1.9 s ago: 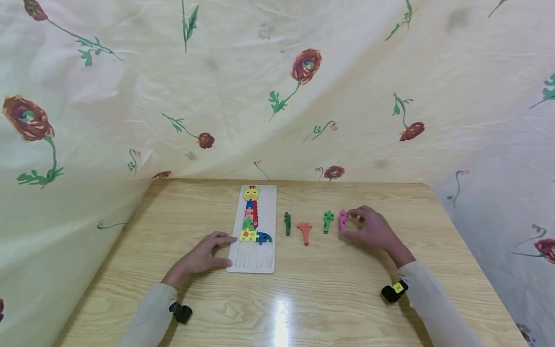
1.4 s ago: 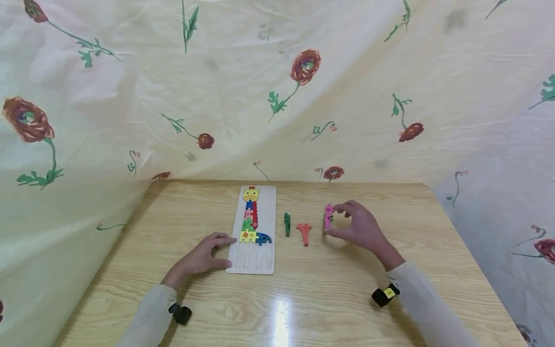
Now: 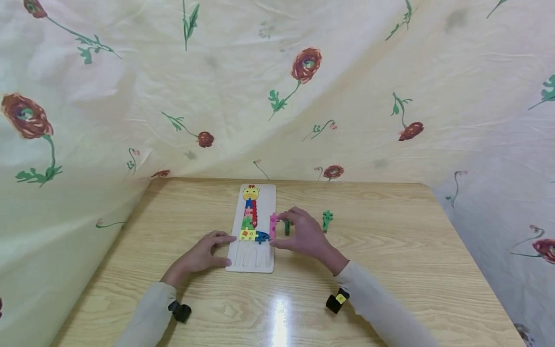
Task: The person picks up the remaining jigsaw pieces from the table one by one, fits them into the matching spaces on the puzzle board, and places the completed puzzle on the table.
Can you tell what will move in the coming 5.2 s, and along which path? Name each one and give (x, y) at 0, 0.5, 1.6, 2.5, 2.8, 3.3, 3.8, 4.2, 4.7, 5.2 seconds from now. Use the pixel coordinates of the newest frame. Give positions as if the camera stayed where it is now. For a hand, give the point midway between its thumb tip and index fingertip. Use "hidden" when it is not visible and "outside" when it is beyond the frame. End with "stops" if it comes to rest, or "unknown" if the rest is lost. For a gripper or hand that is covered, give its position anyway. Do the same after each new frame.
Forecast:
pink giraffe leg jigsaw piece: (273, 227) (259, 234) (244, 244) (242, 248) (241, 249) stops
right hand: (283, 232) (268, 239) (253, 248) (250, 251) (250, 253) (249, 253) (249, 254) (249, 251) (261, 240) (293, 225)

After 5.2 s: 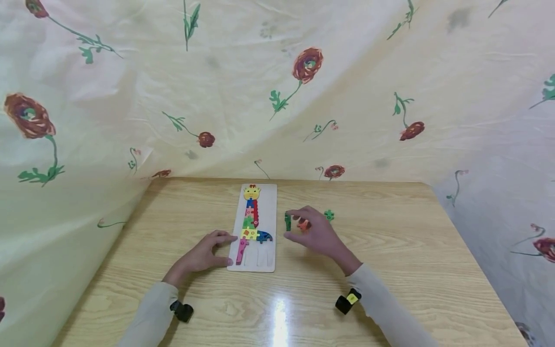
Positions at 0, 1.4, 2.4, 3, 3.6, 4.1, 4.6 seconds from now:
light green giraffe leg jigsaw piece: (329, 218) (329, 218) (328, 220) (329, 220) (330, 220) (325, 219) (312, 222)
right hand: (294, 224) (339, 218) (337, 222) (338, 223) (338, 223) (333, 224) (321, 227)

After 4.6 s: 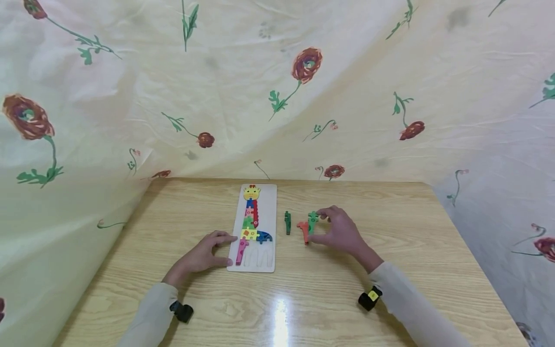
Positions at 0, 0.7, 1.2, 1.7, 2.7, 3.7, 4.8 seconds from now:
light green giraffe leg jigsaw piece: (312, 223) (294, 228) (279, 232) (265, 238) (251, 247) (249, 250) (249, 252)
right hand: (321, 227) (302, 232) (287, 237) (274, 242) (259, 249) (257, 252) (265, 242)

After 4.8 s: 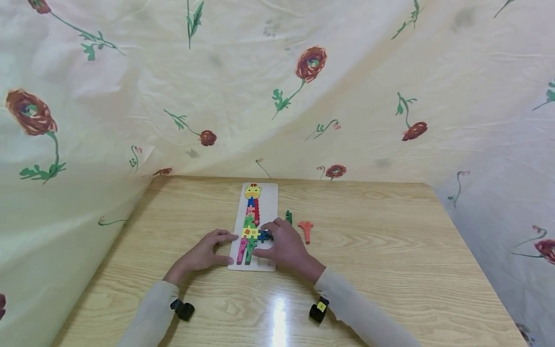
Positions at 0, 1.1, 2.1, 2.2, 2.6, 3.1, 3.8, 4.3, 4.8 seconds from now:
right hand: (266, 242) (318, 228) (318, 231) (318, 232) (317, 233) (317, 234) (319, 233) (313, 231) (304, 234)

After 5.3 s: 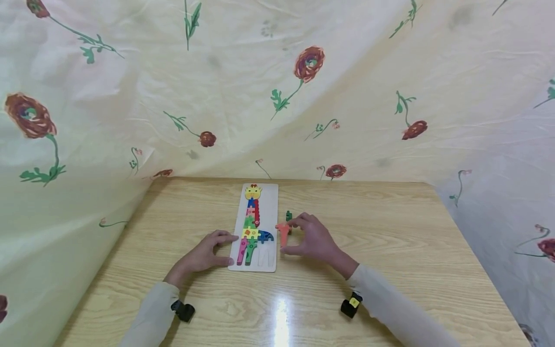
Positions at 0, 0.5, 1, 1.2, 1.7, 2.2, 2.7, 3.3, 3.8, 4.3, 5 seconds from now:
orange giraffe leg jigsaw piece: (284, 233) (273, 239) (266, 242) (264, 243) (263, 248) stops
right hand: (293, 239) (281, 244) (274, 247) (273, 248) (272, 251) (272, 253) (271, 254) (273, 250) (280, 240) (295, 223) (299, 217)

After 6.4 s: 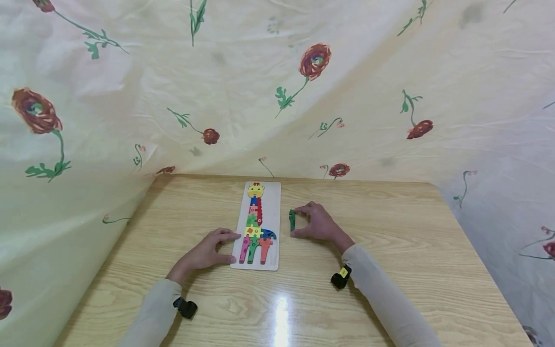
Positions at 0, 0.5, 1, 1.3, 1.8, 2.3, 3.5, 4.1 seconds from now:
dark green giraffe leg jigsaw piece: (292, 220) (295, 218) (297, 217) (297, 217) (292, 222) (287, 231) (275, 247) (274, 248)
right hand: (301, 223) (302, 222) (305, 220) (305, 220) (300, 226) (295, 234) (282, 249) (281, 251)

